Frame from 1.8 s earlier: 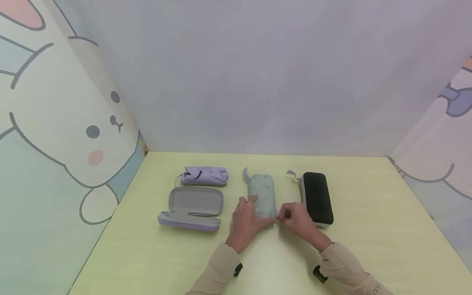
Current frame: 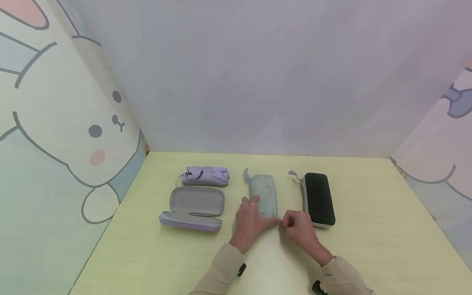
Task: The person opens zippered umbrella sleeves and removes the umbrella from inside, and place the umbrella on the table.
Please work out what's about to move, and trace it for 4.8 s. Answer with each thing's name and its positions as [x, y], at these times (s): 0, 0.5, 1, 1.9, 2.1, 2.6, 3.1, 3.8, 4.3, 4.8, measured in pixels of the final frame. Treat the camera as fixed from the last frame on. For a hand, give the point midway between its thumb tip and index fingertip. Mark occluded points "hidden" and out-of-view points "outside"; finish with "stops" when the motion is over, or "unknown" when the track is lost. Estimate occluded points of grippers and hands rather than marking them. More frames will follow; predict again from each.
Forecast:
left hand: [270, 211] [270, 211] [261, 209] [268, 210] [268, 210] [264, 210] [264, 211] [264, 211] [263, 208] [257, 196]

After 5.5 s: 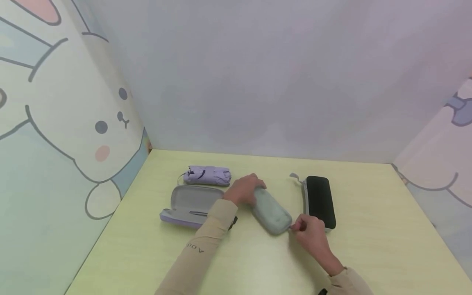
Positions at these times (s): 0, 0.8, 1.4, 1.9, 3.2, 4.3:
right hand: [298, 233] [302, 234] [302, 235] [300, 235] [292, 234] [281, 230]

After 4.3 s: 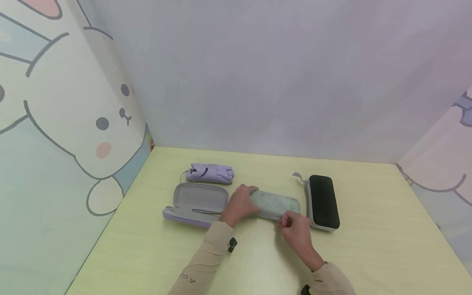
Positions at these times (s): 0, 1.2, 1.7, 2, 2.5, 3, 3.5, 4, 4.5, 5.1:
mint green zippered umbrella case: [272, 205] [272, 205] [273, 204] [275, 204] [274, 207] [273, 210] [272, 215] stops
left hand: [259, 203] [259, 204] [259, 203] [259, 204] [260, 204] [259, 212] [258, 228] [254, 239] stops
right hand: [284, 229] [269, 227] [272, 227] [276, 225] [297, 209] [301, 202] [296, 203] [289, 208] [288, 211] [288, 207]

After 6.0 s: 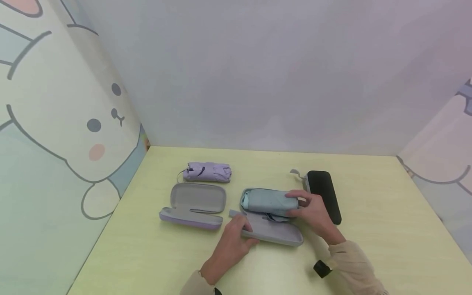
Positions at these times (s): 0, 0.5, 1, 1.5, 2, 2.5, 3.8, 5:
light blue folded umbrella: [271, 201] [272, 197] [271, 173] [268, 172] [264, 175] stops
left hand: [255, 240] [254, 238] [255, 238] [255, 239] [256, 241] [255, 242] [259, 235] [322, 218]
right hand: [288, 208] [292, 203] [292, 179] [286, 176] [281, 177] [279, 179] [297, 177] [332, 166]

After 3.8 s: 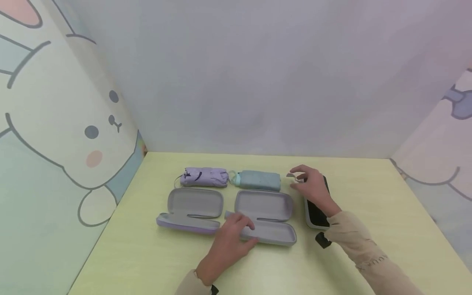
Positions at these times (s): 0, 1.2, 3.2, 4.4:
left hand: [256, 239] [318, 221] [331, 216] [328, 214]
right hand: [293, 180] [327, 169] unknown

